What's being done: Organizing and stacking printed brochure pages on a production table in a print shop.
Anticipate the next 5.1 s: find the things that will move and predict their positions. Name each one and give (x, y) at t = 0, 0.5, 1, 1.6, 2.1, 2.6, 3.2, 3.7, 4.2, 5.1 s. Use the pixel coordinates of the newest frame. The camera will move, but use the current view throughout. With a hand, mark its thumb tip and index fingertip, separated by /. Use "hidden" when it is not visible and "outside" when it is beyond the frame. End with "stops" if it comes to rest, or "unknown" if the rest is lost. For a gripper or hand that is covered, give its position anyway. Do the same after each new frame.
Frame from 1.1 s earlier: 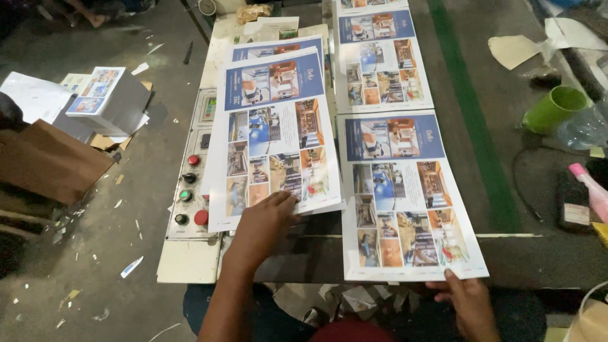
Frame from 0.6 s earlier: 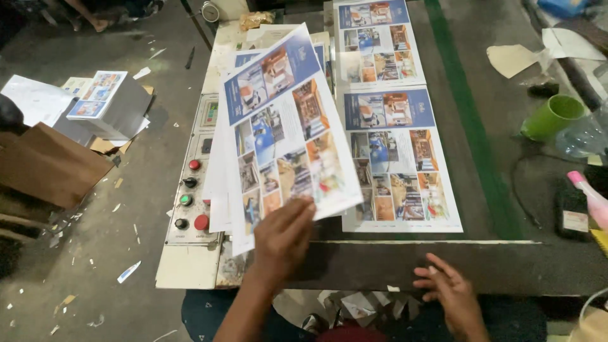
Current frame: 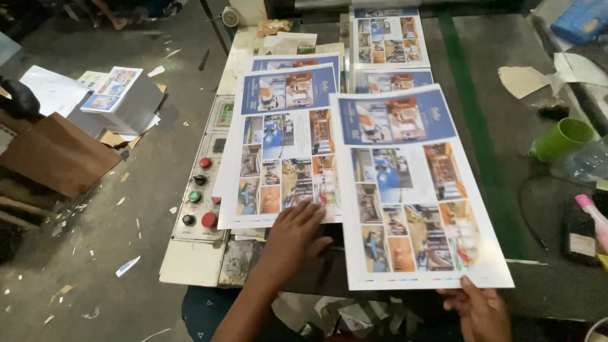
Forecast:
printed brochure sheet: (411, 185) (423, 228) (420, 184) (416, 52) (416, 52) (416, 52) (416, 52) (416, 52) (416, 52) hidden
printed brochure sheet: (283, 143) (286, 146) (290, 144) (289, 149) (386, 183) (422, 207) (394, 44) stops
printed brochure sheet: hidden hidden hidden (279, 57) (279, 57) (288, 115) (300, 127) (380, 160) (421, 225) (402, 84)
printed brochure sheet: hidden hidden hidden hidden hidden hidden (283, 121) (283, 121) (283, 121) (294, 146)
left hand: (328, 238)/(325, 213) (298, 202)/(297, 194) (293, 204)/(293, 196) (310, 220)/(310, 206) (338, 218)/(335, 198) (285, 186)/(284, 175) (297, 208)/(299, 194) (372, 250)/(372, 227) (302, 202)/(290, 180) (301, 216)/(304, 204)
right hand: (464, 279)/(461, 263) (463, 313)/(470, 295) (443, 265)/(439, 260) (432, 223)/(432, 215) (448, 265)/(445, 252) (462, 302)/(464, 289) (453, 253)/(455, 245) (433, 256)/(426, 246) (489, 322)/(490, 305) (462, 271)/(471, 261)

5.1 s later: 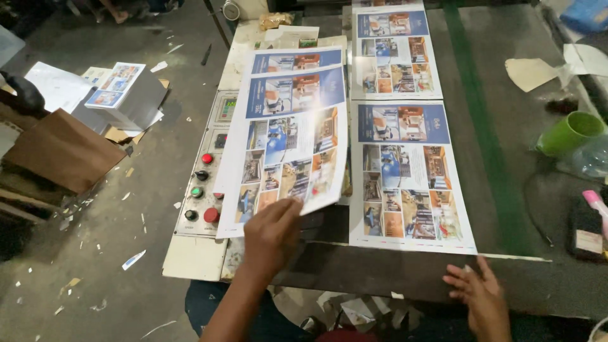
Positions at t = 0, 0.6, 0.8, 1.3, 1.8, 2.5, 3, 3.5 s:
printed brochure sheet: (288, 147) (367, 179) (413, 195) (423, 225) (408, 181) (362, 101) stops
printed brochure sheet: (293, 63) (293, 63) (293, 63) (287, 118) (288, 142) (352, 181) (395, 209) (419, 225)
left hand: (299, 216)/(301, 205) (359, 246)/(358, 225) (305, 214)/(293, 180) (289, 198)/(287, 180) (292, 205)/(292, 197) (360, 275)/(357, 259) (192, 221)/(184, 224) (192, 220)/(185, 222)
right hand: (465, 270)/(474, 260) (437, 267)/(433, 252) (481, 292)/(481, 274) (484, 325)/(484, 305) (455, 254)/(456, 247) (413, 265)/(408, 251) unknown

